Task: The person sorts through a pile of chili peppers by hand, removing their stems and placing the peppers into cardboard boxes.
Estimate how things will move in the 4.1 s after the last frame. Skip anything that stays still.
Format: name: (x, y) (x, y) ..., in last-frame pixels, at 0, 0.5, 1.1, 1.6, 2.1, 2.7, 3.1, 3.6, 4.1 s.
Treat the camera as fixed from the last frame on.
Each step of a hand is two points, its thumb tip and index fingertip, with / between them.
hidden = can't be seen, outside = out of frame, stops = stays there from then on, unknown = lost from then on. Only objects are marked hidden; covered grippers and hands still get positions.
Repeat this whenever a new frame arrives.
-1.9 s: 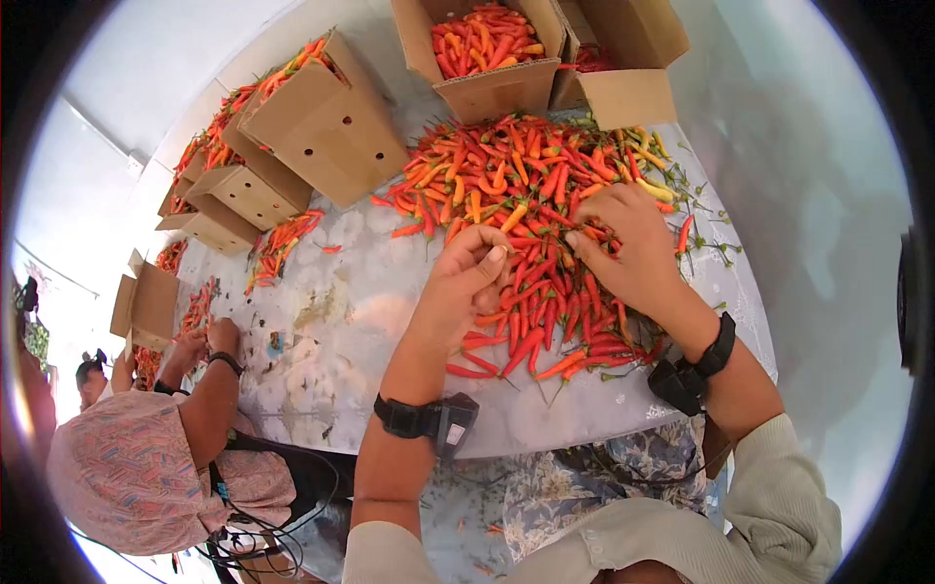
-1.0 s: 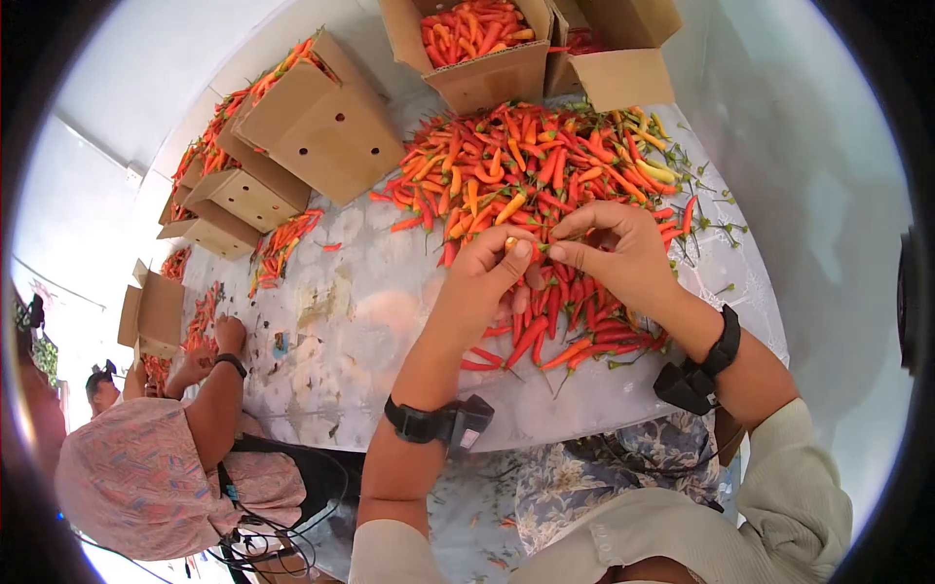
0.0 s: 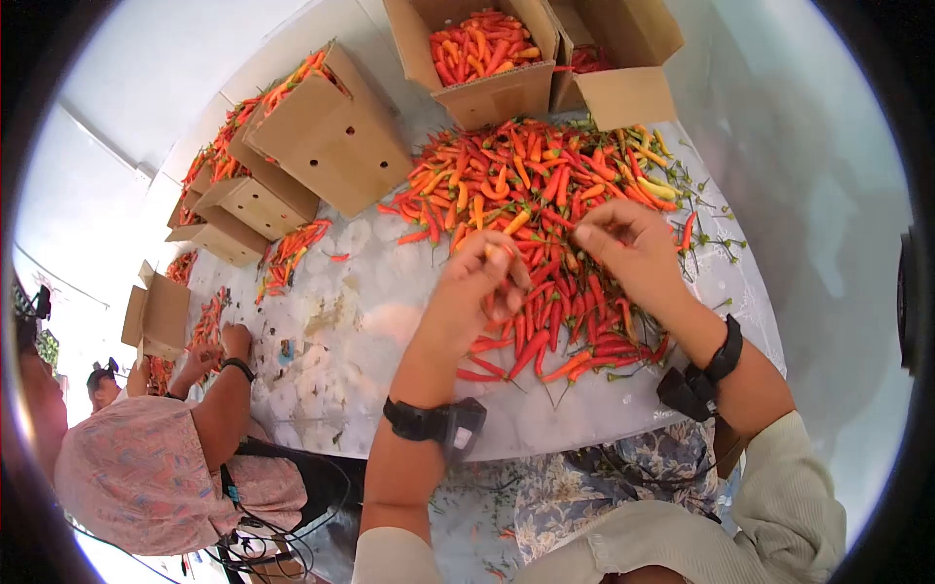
bunch of red and orange chili peppers: (494, 257) (458, 248) (487, 272) (493, 266) (441, 247) (501, 275) (510, 284) (476, 256) (470, 274)
red chili pepper: hidden hidden (509, 275) (514, 252) hidden hidden hidden hidden hidden
left hand: (508, 250)/(514, 251) (477, 236)/(471, 233) (505, 276)/(492, 260) (517, 258)/(523, 250) (458, 223)/(476, 221) (544, 286)/(537, 279) (548, 292)/(545, 283) (499, 245)/(497, 246) (499, 287)/(480, 277)
right hand: (584, 239)/(583, 229) (581, 267)/(579, 258) (578, 262)/(575, 254) (551, 295)/(551, 264) (557, 282)/(557, 270) (559, 291)/(561, 277) (561, 283)/(567, 277) (590, 228)/(595, 230) (576, 261)/(575, 251)

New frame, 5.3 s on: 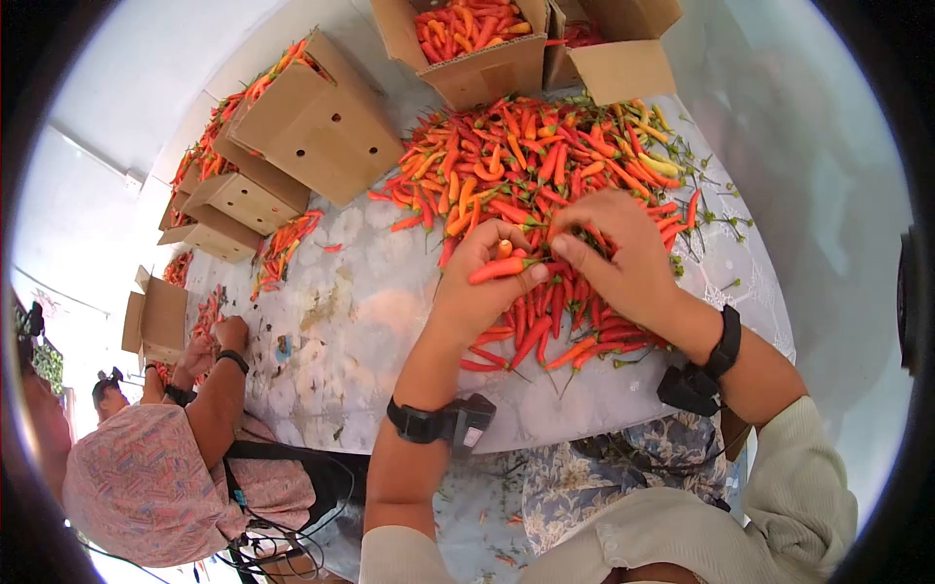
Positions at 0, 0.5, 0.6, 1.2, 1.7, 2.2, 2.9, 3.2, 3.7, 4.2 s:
bunch of red and orange chili peppers: (507, 255) (487, 250) (485, 250) (512, 275) (490, 246) (473, 239) (516, 265) (519, 272) (472, 250) (462, 247)
curved orange chili pepper: hidden hidden hidden hidden (559, 246) (542, 242) (542, 267) (539, 276) hidden hidden
left hand: (548, 270)/(525, 248) (536, 260)/(515, 219) (522, 243)/(506, 222) (546, 285)/(540, 275) (507, 246)/(500, 230) (502, 237)/(487, 225) (547, 275)/(539, 255) (543, 279)/(540, 261) (472, 232)/(478, 218) (474, 229)/(467, 223)
right hand: (561, 250)/(564, 218) (560, 263)/(560, 241) (559, 267)/(560, 250) (560, 282)/(562, 274) (602, 192)/(610, 182) (567, 253)/(560, 228) (559, 263)/(567, 262) (557, 261)/(559, 279) (594, 199)/(601, 194) (567, 250)/(550, 231)

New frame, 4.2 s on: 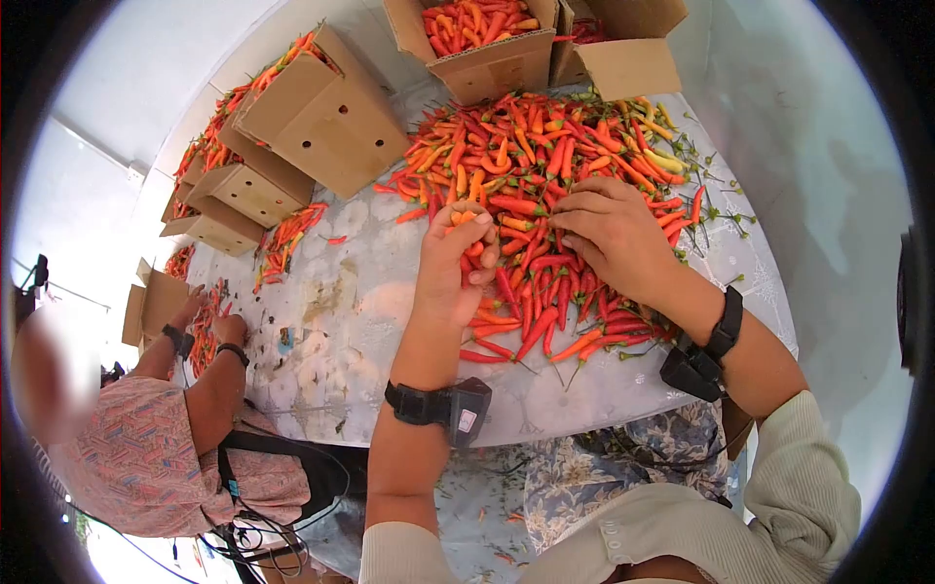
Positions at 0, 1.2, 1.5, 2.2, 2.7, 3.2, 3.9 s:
bunch of red and orange chili peppers: (469, 237) (518, 255) (521, 259) (459, 226) (459, 226) (503, 245) (514, 260)
slender yellow-orange chili pepper: hidden hidden hidden (515, 224) (524, 232) (536, 256) (539, 284)
left hand: (482, 218)/(474, 212) (560, 265)/(547, 247) (557, 274)/(549, 257) (479, 212)/(470, 208) (486, 217)/(471, 212) (540, 251)/(529, 235) (548, 271)/(542, 251)
right hand: (574, 241)/(558, 222) (567, 248)/(573, 243) (565, 251)/(573, 253) (584, 223)/(579, 203) (560, 252)/(552, 230) (565, 242)/(565, 236) (566, 251)/(564, 256)

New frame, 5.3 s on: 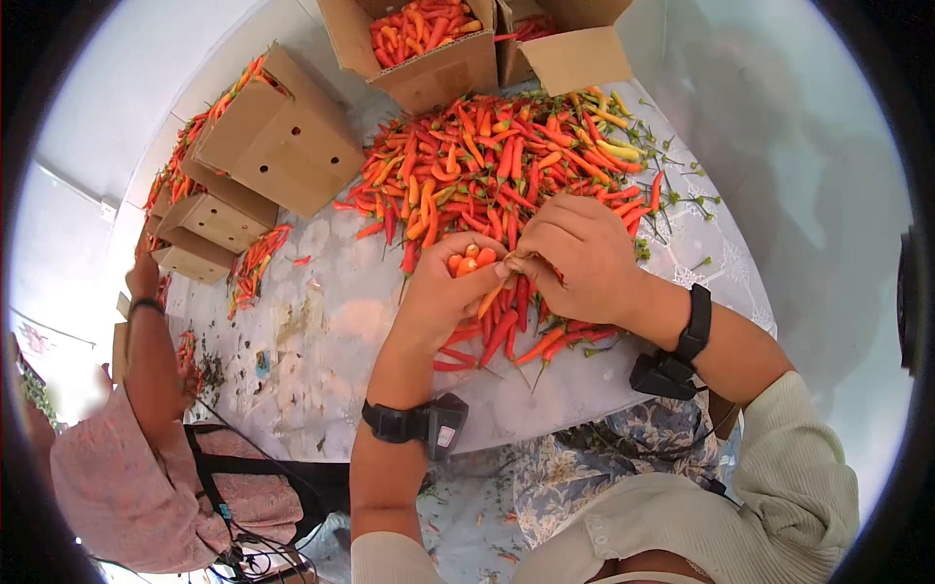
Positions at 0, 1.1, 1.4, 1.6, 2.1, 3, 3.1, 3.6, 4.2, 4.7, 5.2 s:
bunch of red and orange chili peppers: (470, 261) (480, 277) (472, 264) (462, 251) (452, 254) (423, 245) (425, 244) (422, 243) (449, 245) (466, 254) (477, 268)
slender yellow-orange chili pepper: (492, 293) (492, 308) (484, 292) (478, 268) hidden hidden hidden hidden hidden hidden hidden
red chili pepper: hidden hidden hidden hidden hidden hidden hidden hidden (525, 195) (499, 256) (507, 275)
left hand: (505, 265)/(501, 255) (506, 288)/(500, 263) (495, 272)/(489, 251) (484, 255)/(478, 238) (477, 244)/(476, 244) (448, 229)/(440, 230) (451, 229)/(443, 230) (446, 229)/(440, 228) (478, 240)/(465, 229) (498, 250)/(487, 235) (514, 270)/(511, 263)
right hand: (521, 266)/(534, 254) (512, 262)/(516, 263) (526, 220)/(526, 235) (529, 235)/(536, 214) (543, 200)/(551, 188) (646, 139)/(638, 121) (656, 165)/(643, 150) (664, 202)/(652, 191) (540, 212)/(542, 199) (519, 237)/(519, 235) (522, 248)/(526, 253)

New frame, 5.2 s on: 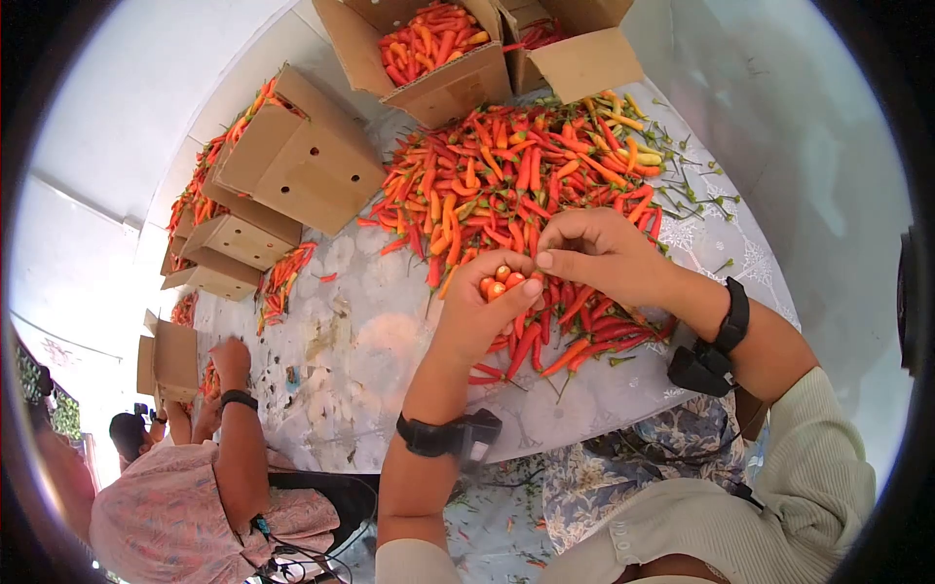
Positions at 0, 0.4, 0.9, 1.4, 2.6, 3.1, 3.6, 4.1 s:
bunch of red and orange chili peppers: (500, 283) (483, 273) (466, 260) (500, 280) (500, 287) (464, 265) (473, 262) (465, 253)
red chili pepper: (529, 289) (501, 304) hidden hidden hidden hidden hidden hidden
orange-red chili pepper: (577, 304) (577, 304) (576, 301) (522, 279) (534, 289) hidden hidden hidden
left hand: (536, 284)/(533, 276) (499, 263)/(505, 256) (487, 252)/(485, 246) (543, 281)/(529, 271) (527, 295)/(526, 275) (489, 268)/(482, 246) (502, 267)/(489, 249) (489, 252)/(479, 245)
right hand: (542, 263)/(547, 267) (586, 183)/(581, 188) (609, 295)/(601, 272) (555, 271)/(559, 254) (538, 258)/(541, 276) (596, 180)/(594, 163) (540, 213)/(518, 190) (557, 216)/(536, 204)

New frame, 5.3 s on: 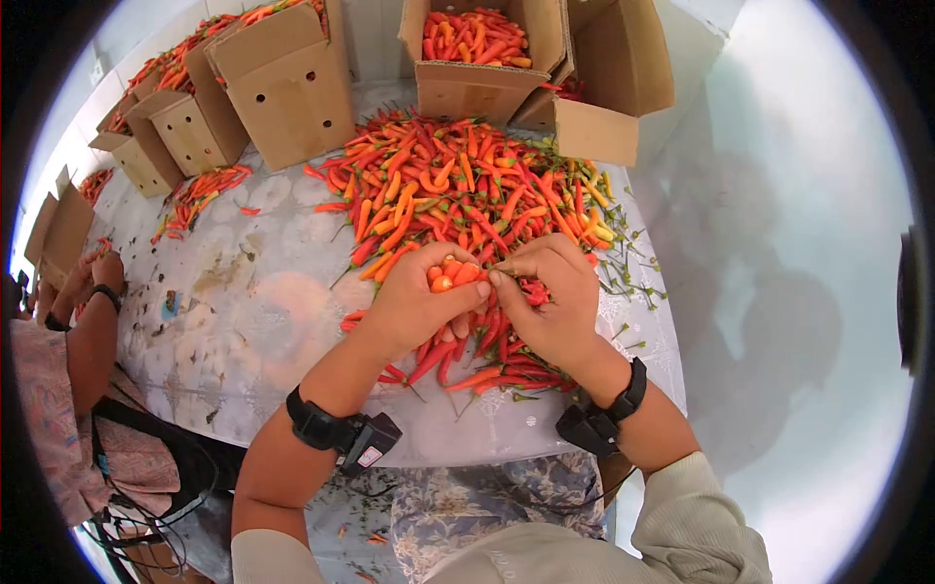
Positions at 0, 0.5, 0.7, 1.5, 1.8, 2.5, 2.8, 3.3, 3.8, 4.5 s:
bunch of red and orange chili peppers: (451, 274) (421, 244) (433, 253) (419, 245) (448, 273) (425, 249) (431, 253) (415, 242) (448, 275) (421, 247)
yellow-orange chili pepper: hidden hidden hidden hidden hidden hidden hidden (499, 250) (464, 296) (444, 262)
left hand: (487, 285)/(479, 274) (453, 253)/(445, 244) (465, 263)/(457, 256) (451, 243)/(440, 233) (482, 290)/(474, 274) (458, 260)/(456, 245) (461, 265)/(456, 255) (448, 240)/(443, 233) (478, 290)/(473, 274) (449, 255)/(447, 237)
right hand: (502, 274)/(512, 269) (538, 242)/(519, 212) (527, 248)/(507, 221) (499, 266)/(505, 259) (496, 272)/(498, 269) (571, 233)/(571, 211) (525, 248)/(519, 219) (523, 259)/(525, 232) (502, 291)/(505, 279) (566, 241)/(571, 234)

